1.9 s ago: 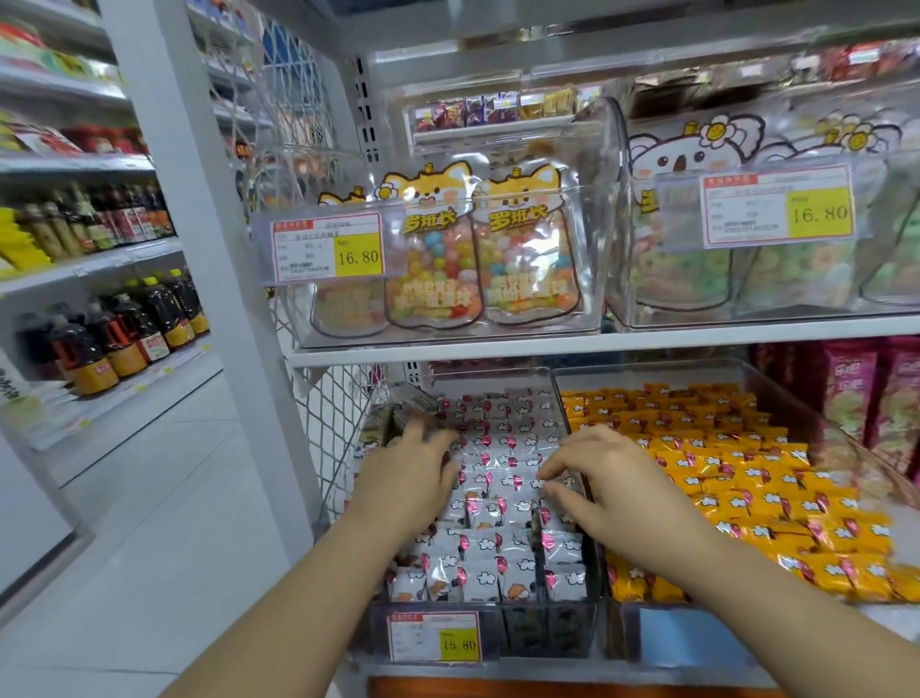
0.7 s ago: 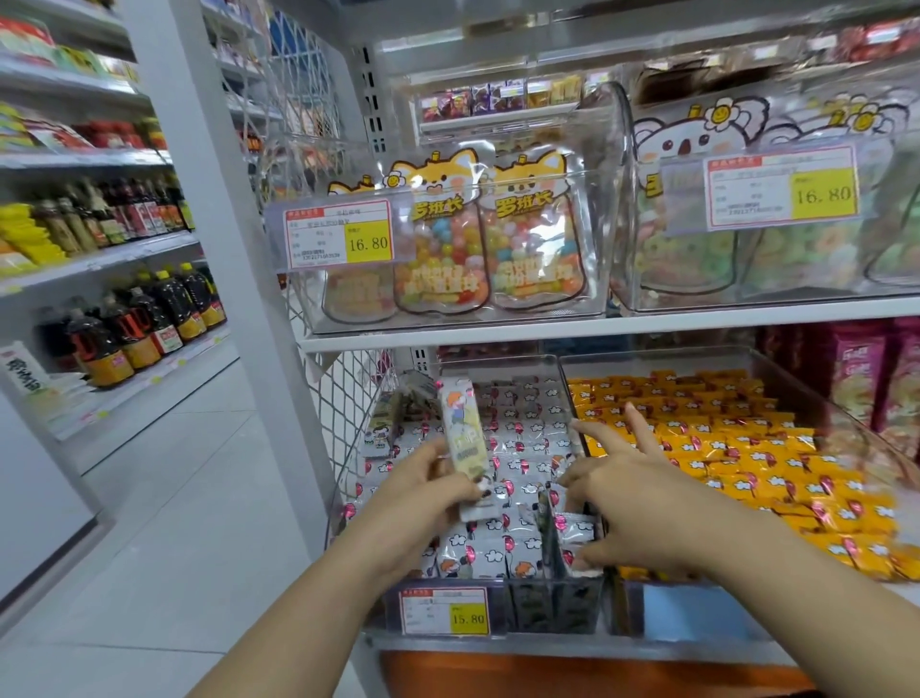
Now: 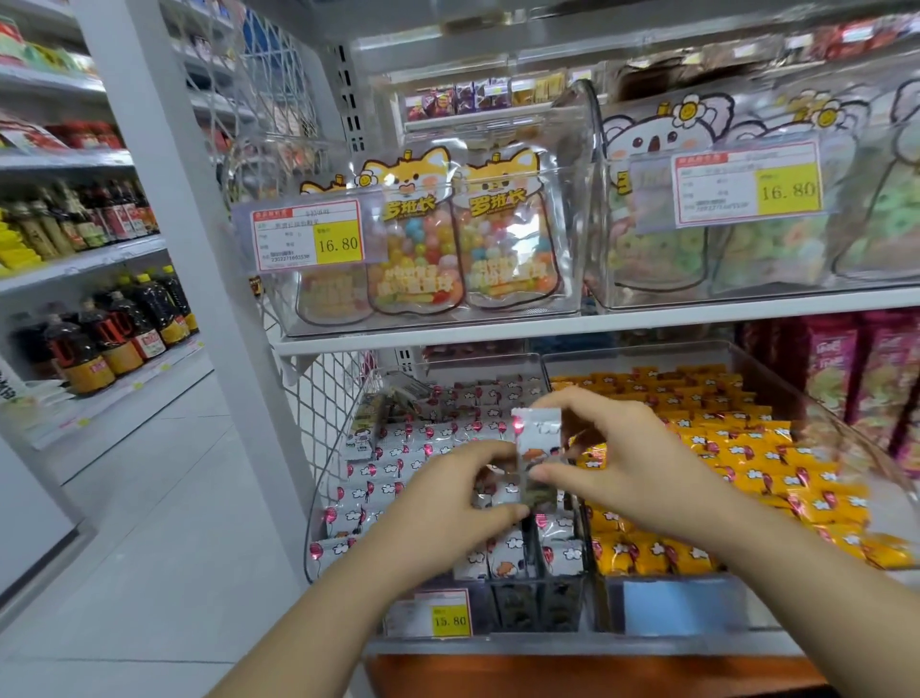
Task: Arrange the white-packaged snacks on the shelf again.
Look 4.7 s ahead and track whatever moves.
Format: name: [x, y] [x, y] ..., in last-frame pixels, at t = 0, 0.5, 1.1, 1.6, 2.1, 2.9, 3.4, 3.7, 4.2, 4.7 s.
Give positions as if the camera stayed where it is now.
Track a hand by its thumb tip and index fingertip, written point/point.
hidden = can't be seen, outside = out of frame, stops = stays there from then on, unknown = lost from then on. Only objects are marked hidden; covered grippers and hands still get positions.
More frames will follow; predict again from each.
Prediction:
white snack packet: [538, 458] [546, 483] [530, 519] [527, 533] [528, 553] [531, 562] stops
white snack packet: [364, 426] [364, 426] [364, 426] [364, 426] [364, 426] [364, 426] [372, 410] [367, 406] [513, 420] [544, 459]
left hand: [531, 503]/[532, 461] [510, 558]/[518, 514] [510, 553]/[497, 519] [509, 514]/[503, 505] [503, 524]/[501, 521] [481, 494]/[481, 490] [370, 452]/[382, 423] [361, 450]/[383, 409] [487, 474]/[504, 453] [511, 508]/[514, 480]
right hand: [520, 469]/[515, 411] [537, 473]/[551, 426] [507, 516]/[502, 462] [503, 538]/[520, 492] [506, 544]/[514, 520] [514, 522]/[506, 520] [525, 481]/[512, 474] [525, 481]/[512, 475] [533, 420]/[545, 374] [544, 441]/[539, 397]

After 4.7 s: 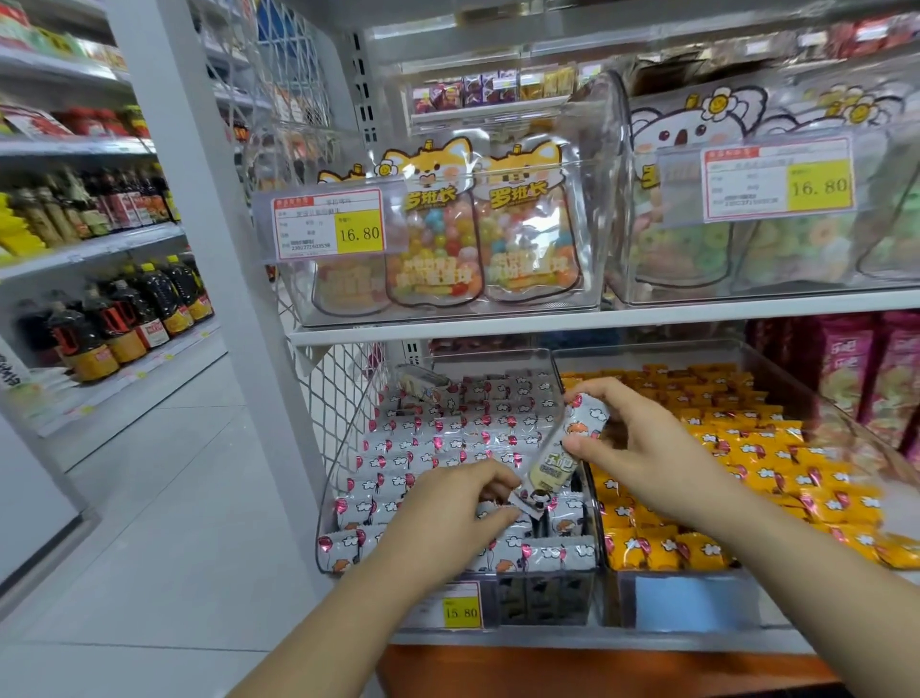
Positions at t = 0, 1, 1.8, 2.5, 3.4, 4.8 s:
white snack packet: [559, 453] [543, 470] [536, 519] stops
white snack packet: [423, 383] [423, 383] [423, 383] [424, 382] [427, 369] [590, 398]
left hand: [523, 502]/[525, 475] [487, 475]/[489, 485] [507, 506]/[509, 488] [447, 413]/[454, 376] [435, 394]/[443, 389] [554, 480]/[542, 472]
right hand: [558, 436]/[554, 392] [522, 450]/[517, 398] [520, 495]/[527, 491] [546, 444]/[541, 439] [545, 451]/[538, 445] [584, 385]/[587, 354]

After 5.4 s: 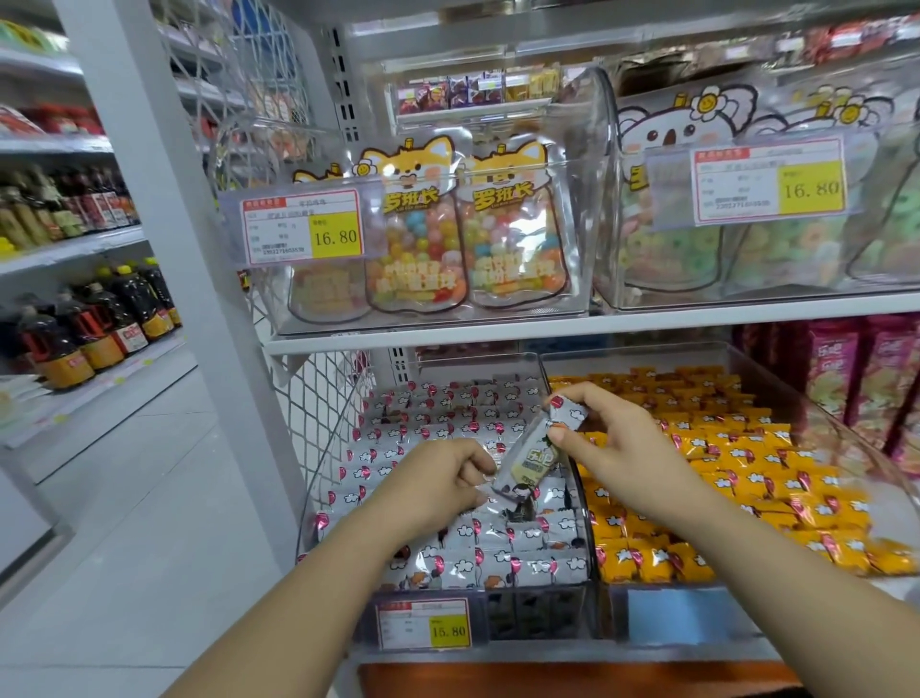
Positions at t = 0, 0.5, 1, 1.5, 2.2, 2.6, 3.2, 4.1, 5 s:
white snack packet: [538, 450] [523, 484] [514, 495] hidden hidden hidden hidden hidden hidden
left hand: [484, 494]/[497, 472] [478, 490]/[491, 485] [485, 482]/[498, 480] [488, 512]/[500, 466] [423, 579]/[423, 520] [407, 611]/[438, 534] [604, 546]/[606, 484] [727, 454]/[719, 424] [854, 419]/[835, 387]
right hand: [547, 425]/[539, 404] [513, 455]/[489, 434] [507, 508]/[499, 471] [508, 520]/[528, 516] [463, 588]/[468, 534] [440, 568]/[448, 501] [715, 598]/[682, 505] [899, 434]/[881, 393] [846, 442]/[857, 377]

